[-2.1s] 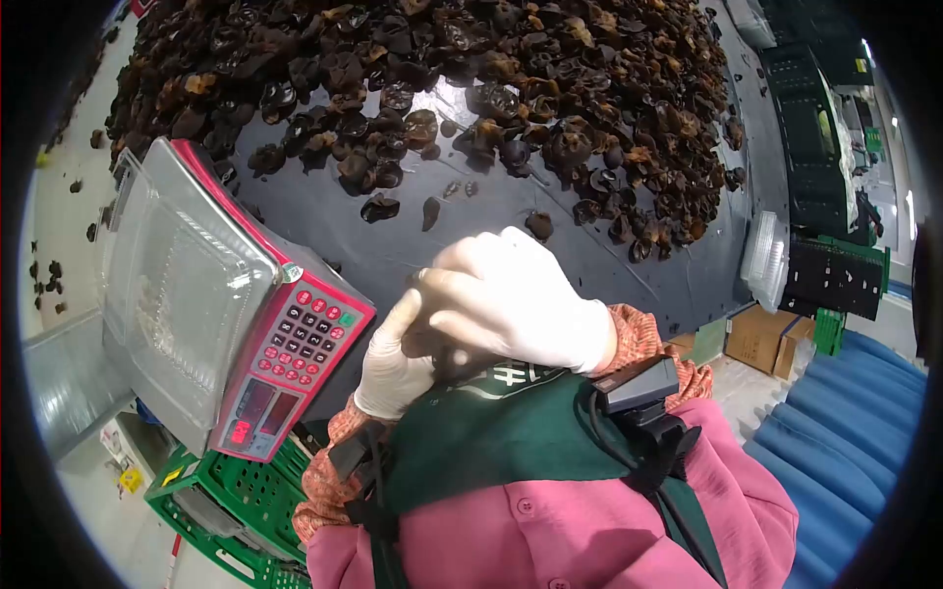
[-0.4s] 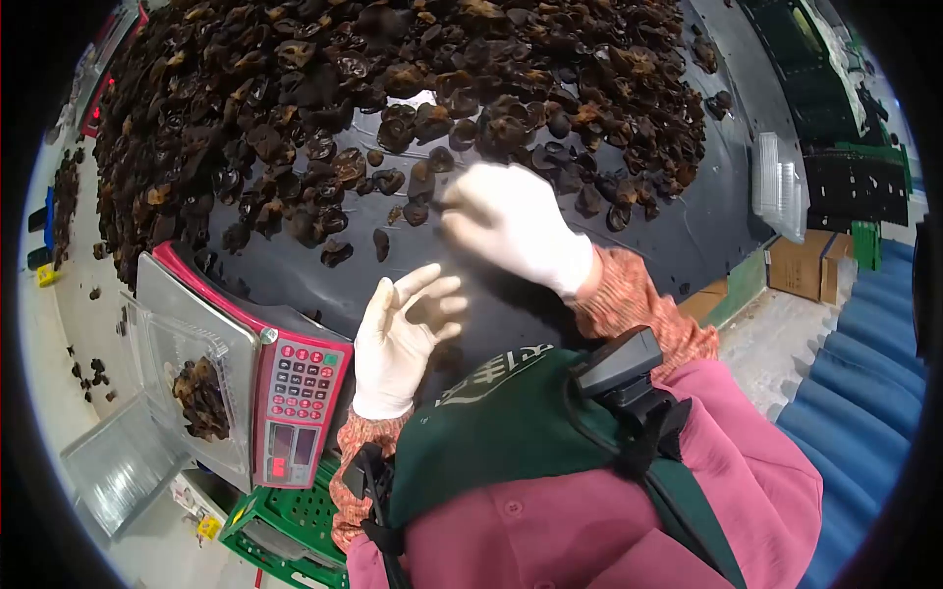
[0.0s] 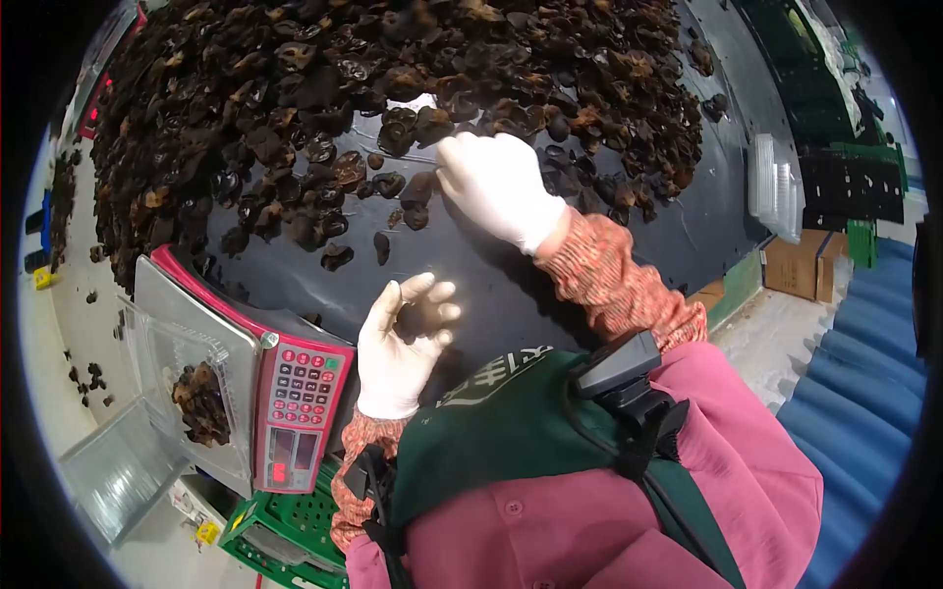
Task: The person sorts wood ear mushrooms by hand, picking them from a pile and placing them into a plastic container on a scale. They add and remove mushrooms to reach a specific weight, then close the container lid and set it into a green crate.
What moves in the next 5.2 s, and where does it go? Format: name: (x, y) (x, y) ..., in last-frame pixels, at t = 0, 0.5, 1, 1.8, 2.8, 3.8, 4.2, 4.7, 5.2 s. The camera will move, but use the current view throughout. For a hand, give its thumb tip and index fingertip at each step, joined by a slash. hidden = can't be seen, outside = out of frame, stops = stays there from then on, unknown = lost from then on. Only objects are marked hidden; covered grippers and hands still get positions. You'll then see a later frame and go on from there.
handful of wood ear mushrooms: (417, 318) (417, 319) (423, 317) (432, 331) (433, 348) (466, 371) (474, 365) (423, 364) (187, 441)
left hand: (383, 285)/(423, 277) (386, 285)/(423, 281) (386, 274)/(426, 259) (398, 288)/(440, 276) (396, 310)/(449, 287) (442, 347)/(487, 328) (460, 326)/(496, 320) (394, 346)/(421, 322) (144, 458)/(136, 404)
right hand: (443, 173)/(453, 164) (414, 192)/(393, 174) (423, 219)/(400, 189) (502, 142)/(500, 104) (500, 138)/(485, 135) (481, 258)/(485, 239) (520, 340)/(503, 333) (537, 324)/(519, 309) (411, 325)/(394, 318)

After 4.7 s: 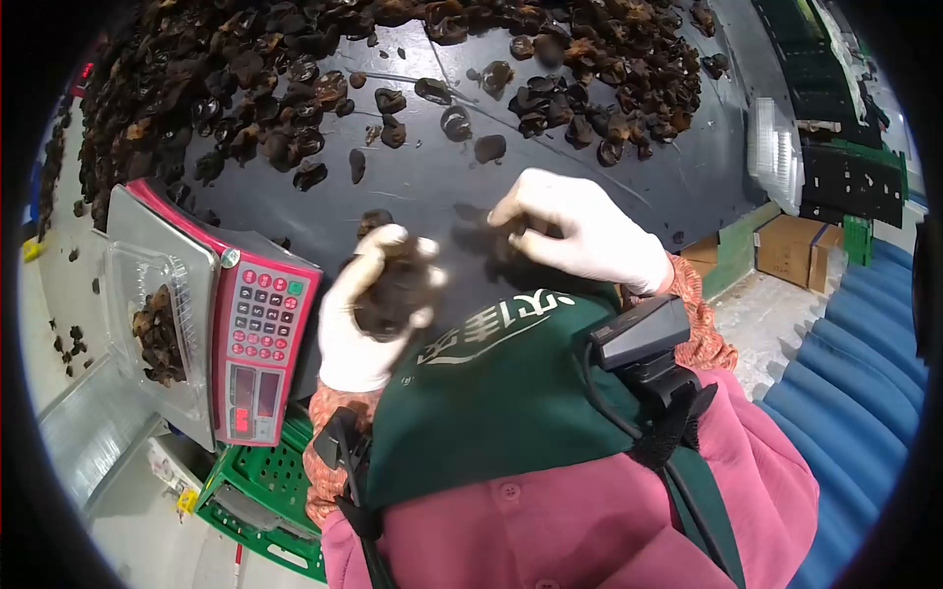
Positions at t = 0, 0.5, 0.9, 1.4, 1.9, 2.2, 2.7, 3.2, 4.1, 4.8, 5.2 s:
handful of wood ear mushrooms: (395, 292) (139, 373) (153, 328) stops
left hand: (358, 255)/(390, 230) (93, 389)/(88, 325) (102, 381)/(97, 342) outside/(257, 578) (385, 496)/(488, 453) (363, 263)/(375, 232) (439, 235)/(450, 227) (465, 264)/(472, 242) (375, 168)/(428, 175) (387, 168)/(440, 174) (383, 190)/(419, 183)
right hand: (521, 242)/(501, 223) (383, 245)/(364, 235) (386, 234)/(364, 214) (146, 275)/(108, 223) (571, 141)/(551, 125) (541, 188)/(530, 173) (538, 199)/(530, 186) (500, 153)/(500, 138) (435, 94)/(448, 85) (466, 144)/(454, 127) (395, 133)/(410, 121)

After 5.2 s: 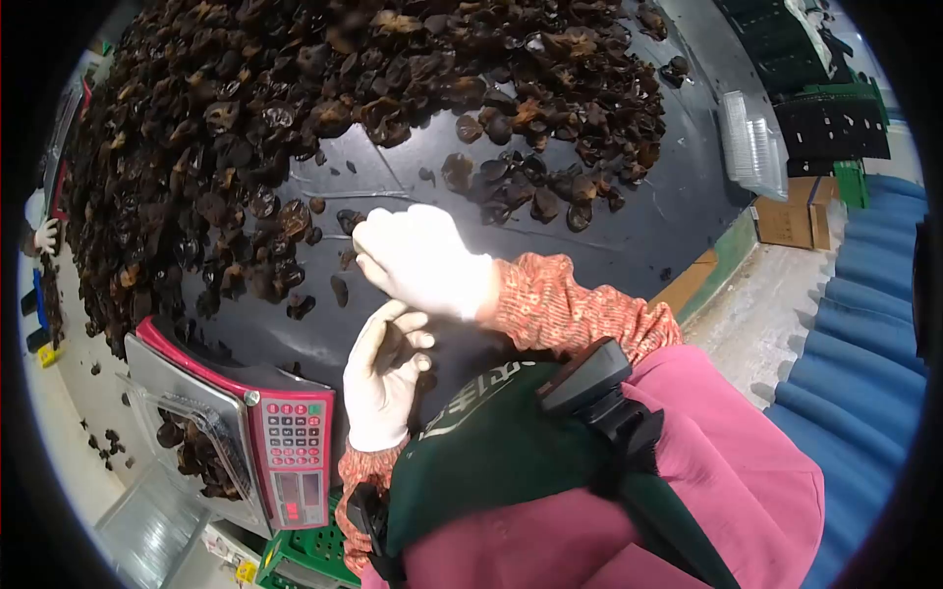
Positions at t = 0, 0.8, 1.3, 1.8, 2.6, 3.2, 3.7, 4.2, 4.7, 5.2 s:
handful of wood ear mushrooms: (395, 348) (421, 337) (440, 323) (437, 350) (445, 346) (460, 347) (458, 341) (455, 341) (463, 345) (373, 350)
left hand: (366, 319)/(398, 303) (380, 306)/(431, 290) (411, 306)/(453, 281) (435, 340)/(457, 294) (428, 323)/(454, 302) (444, 325)/(477, 304) (429, 315)/(464, 298) (424, 318)/(459, 298) (436, 319)/(470, 302) (310, 358)/(336, 330)
right hand: (363, 263)/(374, 247) (481, 265)/(468, 249) (497, 314)/(484, 299) (519, 220)/(527, 202) (505, 279)/(504, 256) (586, 202)/(586, 178) (548, 176)/(549, 145) (559, 170)/(555, 158) (575, 265)/(567, 242) (511, 226)/(511, 214)

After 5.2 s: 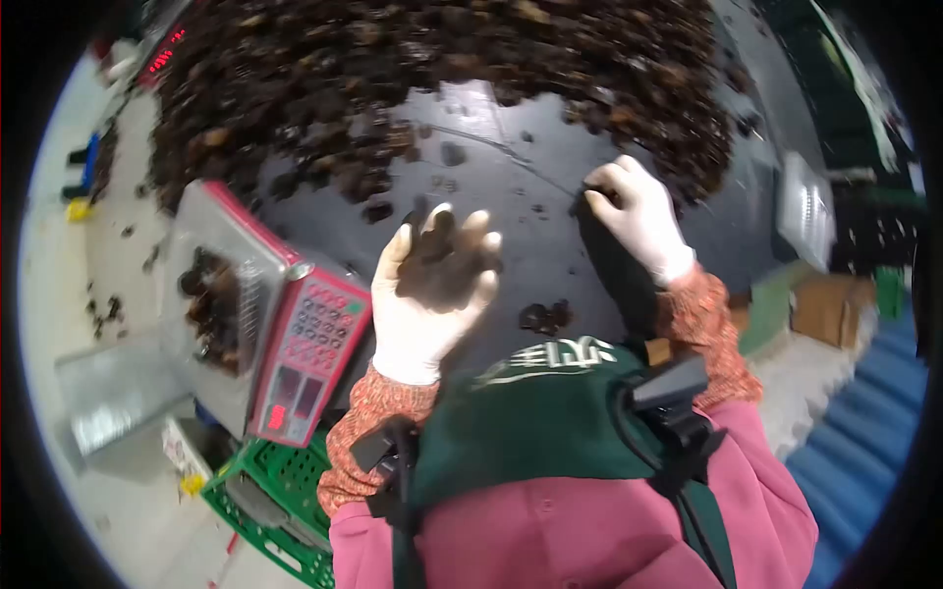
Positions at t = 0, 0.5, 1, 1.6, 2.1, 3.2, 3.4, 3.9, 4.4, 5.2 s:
clear plastic clamshell container: (214, 299) (214, 299) (214, 299) (214, 299) (214, 299) (224, 307) (229, 310) (226, 310) (223, 317) (235, 327)
handful of wood ear mushrooms: (443, 262) (187, 330) (219, 322) (219, 322) (219, 322) (219, 322) (219, 322) (219, 322) (219, 322) (232, 328)
left hand: (396, 230)/(436, 208) (148, 339)/(146, 309) (145, 371)/(136, 336) (182, 401)/(165, 384) (185, 402)/(169, 389) (231, 403)/(253, 404) (230, 412)/(251, 409) (232, 414)/(256, 406) (223, 441)/(254, 429) (227, 413)/(273, 403)
right hand: (596, 195)/(598, 185) (199, 313)/(196, 293) (301, 171)/(295, 166) (243, 285)/(228, 285) (203, 206)/(186, 207) (372, 208)/(356, 204) (395, 159)/(390, 157) (292, 168)/(304, 164) (205, 186)/(205, 189) (238, 298)/(256, 280)

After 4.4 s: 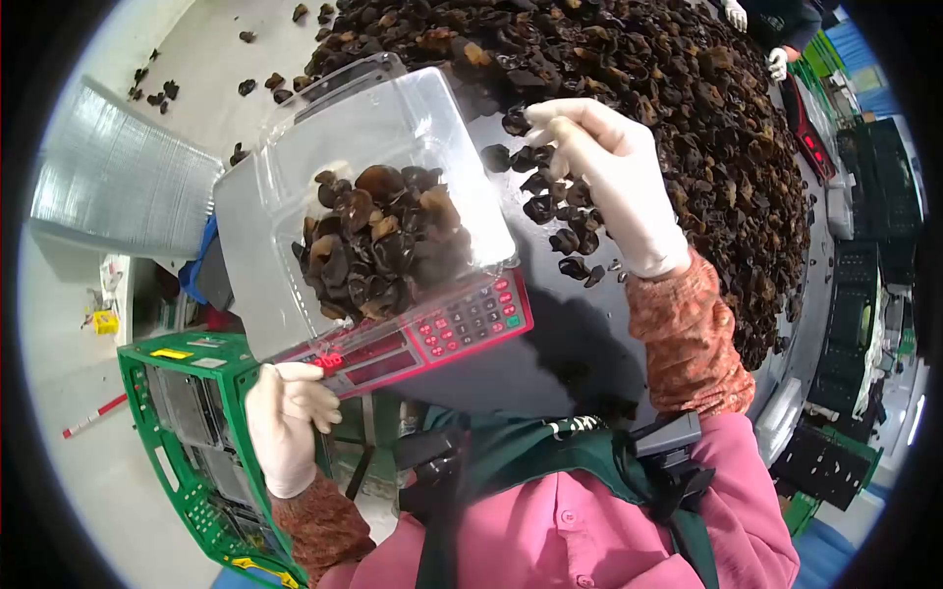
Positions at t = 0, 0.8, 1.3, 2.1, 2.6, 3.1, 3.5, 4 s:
clear plastic clamshell container: (368, 228) (370, 251) (346, 270) (219, 505) hidden hidden hidden hidden
clear plastic clamshell container: hidden hidden hidden hidden hidden (160, 202) (405, 220) (419, 220)
handful of wood ear mushrooms: (376, 244) (373, 248) (339, 278) hidden hidden hidden hidden hidden
left hand: (260, 364)/(312, 372) (308, 343)/(359, 358) (303, 407)/(331, 396) (214, 455)/(205, 463) unknown
right hand: (553, 124)/(530, 117) (482, 251)/(482, 239) (462, 284)/(472, 280) (561, 293)/(539, 272) (697, 304)/(681, 285) (643, 309)/(634, 296) (585, 255)/(595, 244) (612, 327)/(610, 304)

